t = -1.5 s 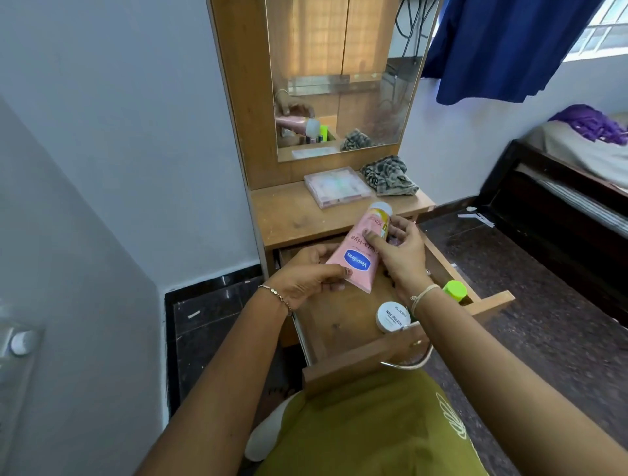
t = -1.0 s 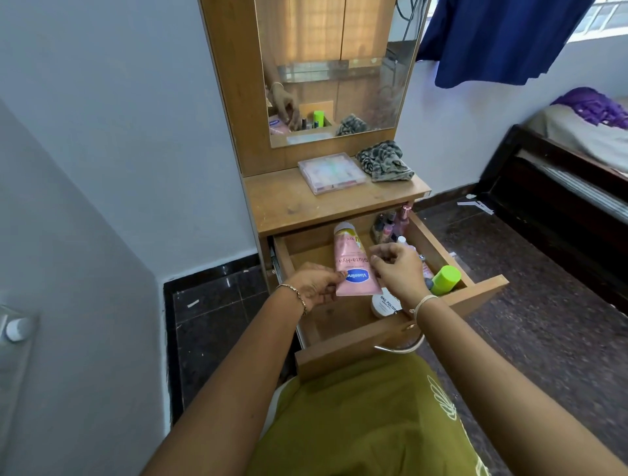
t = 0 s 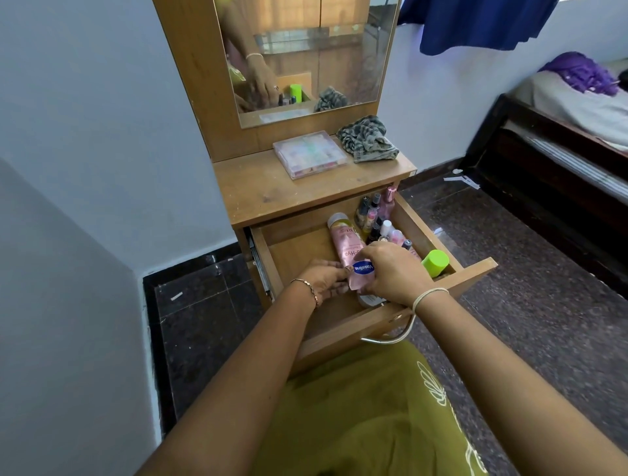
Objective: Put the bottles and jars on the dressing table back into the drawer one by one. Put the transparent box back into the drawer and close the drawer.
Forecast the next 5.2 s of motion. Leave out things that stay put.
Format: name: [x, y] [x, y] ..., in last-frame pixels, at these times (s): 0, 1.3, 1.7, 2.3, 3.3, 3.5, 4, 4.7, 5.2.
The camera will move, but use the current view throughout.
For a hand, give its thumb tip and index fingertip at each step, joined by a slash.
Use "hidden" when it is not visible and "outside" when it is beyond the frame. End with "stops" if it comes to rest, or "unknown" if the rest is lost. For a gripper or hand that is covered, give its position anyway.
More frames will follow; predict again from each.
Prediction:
round white jar: [370, 299] [336, 306] stops
left hand: [353, 273]/[349, 270] [338, 305]/[331, 290] [336, 271]/[335, 266] [340, 272]/[345, 264] [333, 301]/[332, 285] [333, 302]/[331, 284] [322, 241]/[325, 227] [291, 184]/[288, 172] [297, 181]/[289, 170]
right hand: [362, 282]/[355, 257] [374, 277]/[343, 246] [366, 280]/[345, 259] [365, 287]/[342, 261] [383, 254]/[373, 244] [383, 255]/[371, 245] [380, 246]/[368, 240] [342, 165]/[342, 146] [344, 157]/[345, 150]

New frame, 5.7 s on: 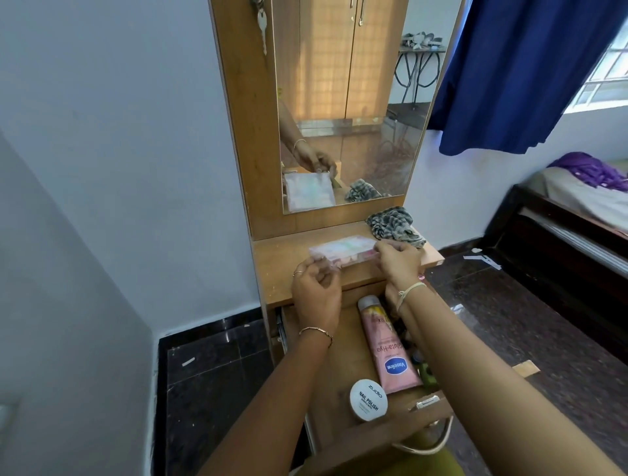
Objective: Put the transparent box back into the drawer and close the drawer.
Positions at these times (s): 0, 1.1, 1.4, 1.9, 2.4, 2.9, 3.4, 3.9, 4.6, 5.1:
round white jar: [369, 399] [369, 399] [369, 399] [369, 399] [369, 399] [369, 399] [369, 399] [372, 397] [350, 400] [349, 393]
transparent plastic box: [344, 251] [355, 340] [343, 341] [333, 333] [328, 330] [328, 332] [328, 338] stops
left hand: [335, 268]/[328, 260] [338, 371]/[329, 351] [326, 363]/[319, 341] [325, 352]/[327, 340] [320, 347]/[322, 344] [321, 349]/[323, 346] [330, 354]/[332, 348] [383, 405]/[376, 378] [358, 401]/[353, 365] [349, 401]/[351, 369]
right hand: [374, 246]/[374, 242] [390, 337]/[396, 331] [368, 334]/[375, 329] [360, 334]/[363, 327] [339, 348]/[343, 333] [340, 344]/[336, 338] [360, 353]/[347, 344] [393, 362]/[384, 330] [378, 371]/[375, 335] [389, 359]/[378, 335]

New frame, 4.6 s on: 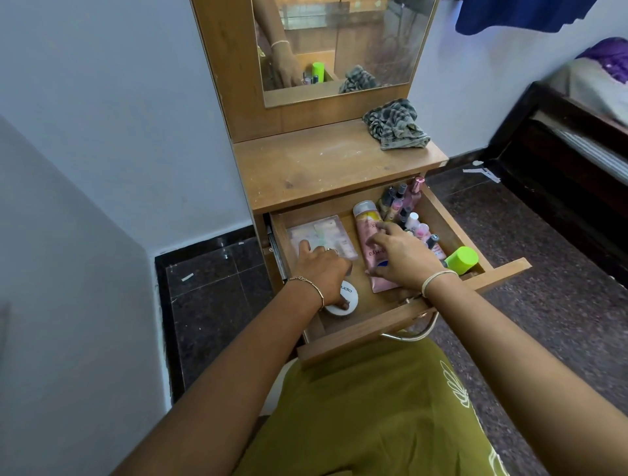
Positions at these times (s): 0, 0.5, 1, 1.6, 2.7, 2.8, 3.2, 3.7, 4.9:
pink Vaseline lotion tube: [373, 247] [373, 247] [373, 247] [373, 247] [397, 254] [396, 255] [401, 261] [401, 261] hidden
wooden drawer with metal handle: [371, 272] [371, 272] [371, 272] [371, 272] [371, 272] [371, 272] [371, 272] [372, 266] [356, 201]
left hand: [350, 300]/[346, 269] [342, 300]/[344, 272] [365, 282]/[358, 276] [400, 324]/[393, 304] [380, 283]/[391, 234] [380, 284]/[389, 235] [394, 258]/[398, 239] [410, 320]/[411, 293] [339, 204]/[327, 160]
right hand: [371, 273]/[369, 241] [382, 262]/[372, 241] [394, 251]/[383, 239] [439, 252]/[431, 249] [467, 229]/[455, 224] [471, 227]/[460, 222] [469, 228]/[457, 223] [451, 234]/[440, 231] [369, 194]/[372, 164]

